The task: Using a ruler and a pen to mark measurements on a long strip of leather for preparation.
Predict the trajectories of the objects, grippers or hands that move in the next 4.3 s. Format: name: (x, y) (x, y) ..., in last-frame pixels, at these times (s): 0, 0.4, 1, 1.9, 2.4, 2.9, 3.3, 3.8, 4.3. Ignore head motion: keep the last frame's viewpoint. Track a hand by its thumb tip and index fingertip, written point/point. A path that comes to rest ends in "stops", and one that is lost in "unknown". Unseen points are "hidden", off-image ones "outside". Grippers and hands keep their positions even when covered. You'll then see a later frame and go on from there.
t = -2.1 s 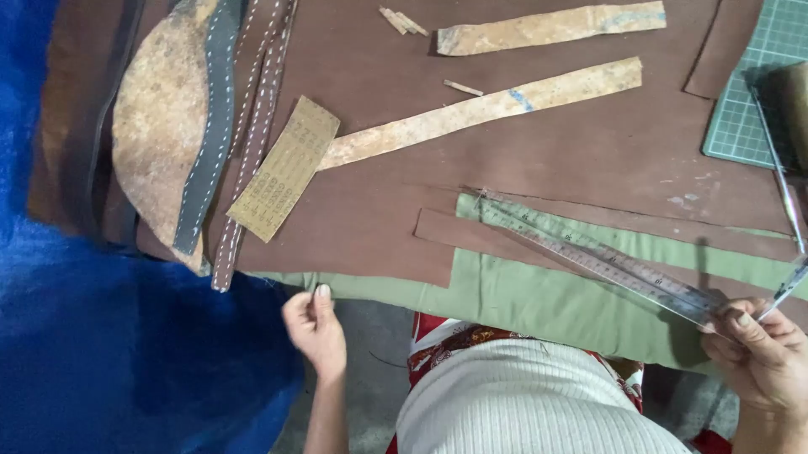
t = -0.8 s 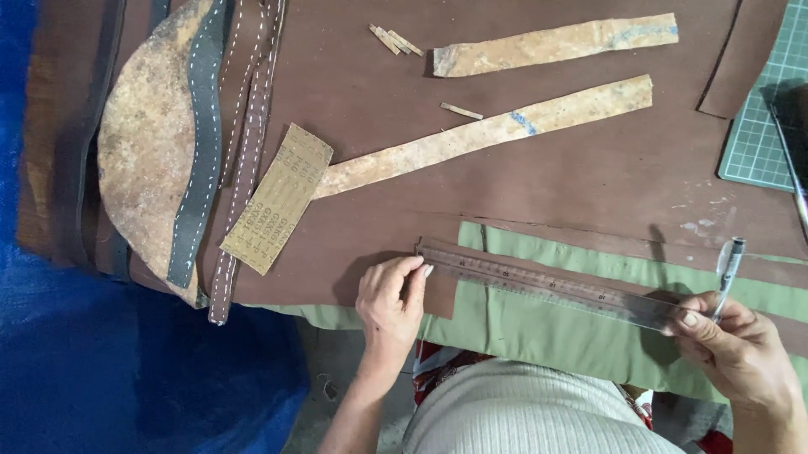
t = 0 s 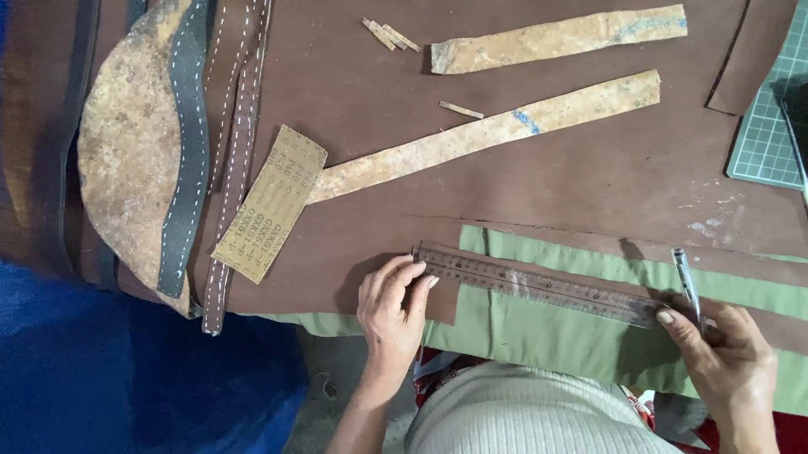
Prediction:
left hand: (432, 277)/(423, 267) (433, 276)/(422, 266) (433, 275)/(424, 267) (424, 272)/(446, 264) (435, 271)/(448, 262) (439, 269)/(450, 262) (439, 269)/(449, 262) (436, 273)/(449, 265) (498, 292)/(502, 271)

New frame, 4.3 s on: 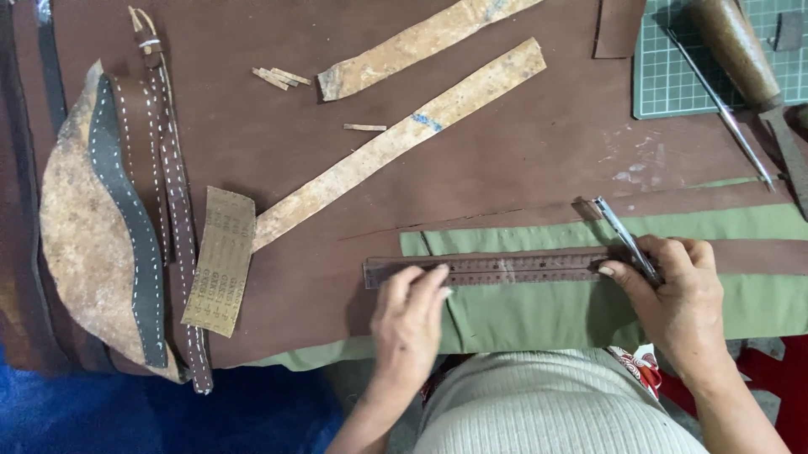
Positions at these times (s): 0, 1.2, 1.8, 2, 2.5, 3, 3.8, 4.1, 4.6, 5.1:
silver pen: (626, 238) (628, 239) (613, 254) (611, 256) (607, 260) (608, 260) (602, 261) (701, 262) (604, 295) (607, 286)
left hand: (445, 290)/(441, 270) (475, 291)/(467, 260) (474, 288)/(467, 260) (476, 287)/(468, 260) (476, 287)/(469, 260) (477, 287)/(470, 260) (490, 293)/(502, 275) (499, 315)/(499, 274) (503, 318)/(500, 274) (511, 315)/(516, 278)
right hand: (608, 276)/(638, 246) (610, 273)/(640, 247) (603, 295)/(615, 252) (604, 292)/(619, 252) (601, 291)/(615, 254) (602, 289)/(617, 252) (602, 286)/(615, 251) (667, 281)/(681, 268) (622, 308)/(619, 267) (611, 307)/(615, 263)

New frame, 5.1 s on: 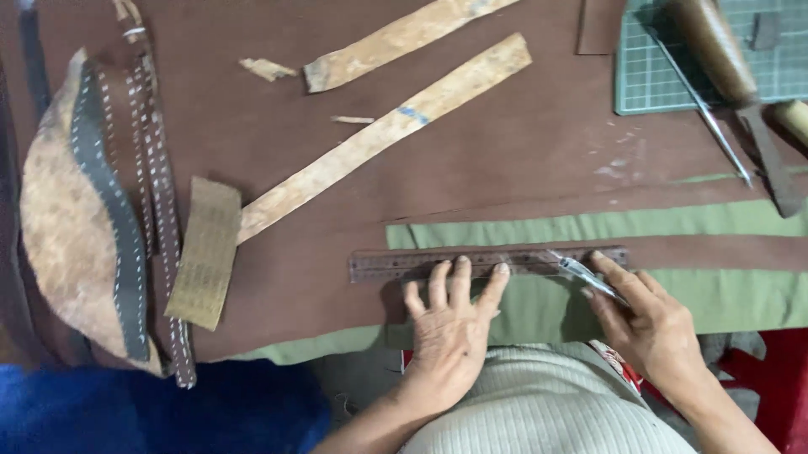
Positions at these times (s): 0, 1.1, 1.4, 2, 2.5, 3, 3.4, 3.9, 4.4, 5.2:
clear plastic ruler: (489, 264) (507, 261) (528, 263) (533, 264) (537, 263) (542, 265) (551, 265) (450, 264) (470, 266) (480, 265)
silver pen: (592, 279) (404, 245) (385, 247) (378, 249) (383, 255) (409, 255) (433, 254) (460, 254) (484, 253) (549, 253)
left hand: (497, 307)/(502, 270) (481, 312)/(495, 281) (477, 313)/(494, 276) (477, 313)/(497, 275) (476, 311)/(495, 282) (471, 316)/(494, 277) (484, 309)/(489, 286) (489, 309)/(491, 281) (493, 314)/(491, 277) (496, 314)/(500, 271)
right hand: (595, 299)/(600, 257) (381, 259)/(373, 248) (364, 261)/(356, 248) (356, 265)/(349, 252) (362, 268)/(358, 255) (387, 268)/(384, 254) (412, 265)/(408, 251) (439, 263)/(434, 250) (460, 264)/(454, 249) (520, 261)/(513, 245)

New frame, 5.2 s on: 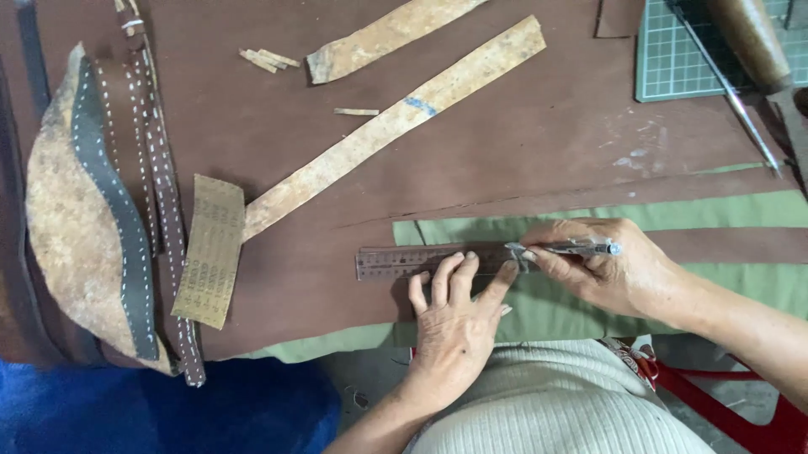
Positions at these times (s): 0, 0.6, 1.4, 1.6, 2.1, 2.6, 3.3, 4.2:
clear plastic ruler: (490, 261) (494, 259) (499, 259) (500, 258) (501, 258) (511, 256) (539, 277) (594, 282)
silver pen: (563, 248) (629, 244) (712, 243) (724, 244) (753, 252) (639, 269) (706, 310) (805, 304)
left hand: (506, 311)/(511, 267) (505, 309)/(512, 269) (506, 308)/(514, 269) (506, 306)/(515, 268) (506, 306)/(515, 269) (460, 285)/(463, 268) (379, 255)/(355, 246) (293, 250)/(288, 246)
right hand: (532, 257)/(525, 240) (597, 253)/(585, 238) (670, 256)/(658, 235) (681, 257)/(670, 244) (710, 259)/(697, 239) (635, 279)/(645, 236) (687, 316)/(680, 297) (750, 312)/(753, 291)

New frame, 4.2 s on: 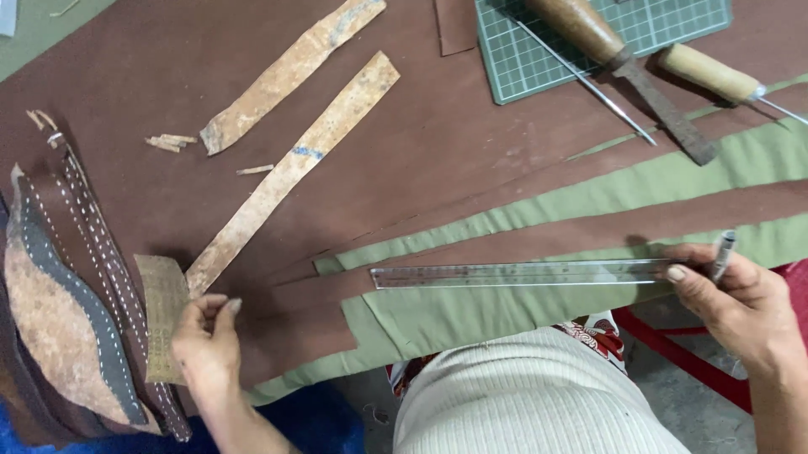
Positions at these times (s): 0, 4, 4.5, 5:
clear plastic ruler: (530, 272) (580, 237) (580, 238) (598, 248)
left hand: (235, 303)/(228, 301) (458, 295)/(446, 267) stops

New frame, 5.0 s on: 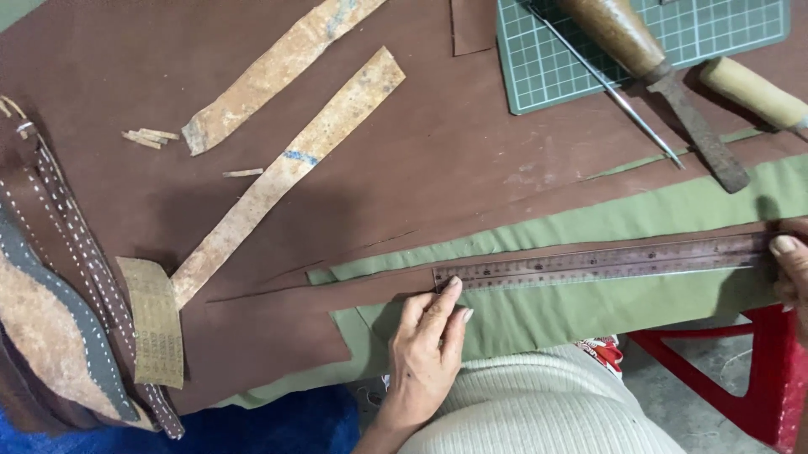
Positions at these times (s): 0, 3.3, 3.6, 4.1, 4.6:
clear plastic ruler: (612, 262) (596, 264) stops
left hand: (466, 314)/(457, 283) (458, 293)/(440, 266) (449, 296)/(462, 278) (495, 302)/(478, 273) (492, 291)/(483, 272)
right hand: (775, 240)/(771, 230) (732, 246)/(729, 243) (734, 246)/(741, 240) (726, 251)/(771, 230) (725, 253)/(767, 233)

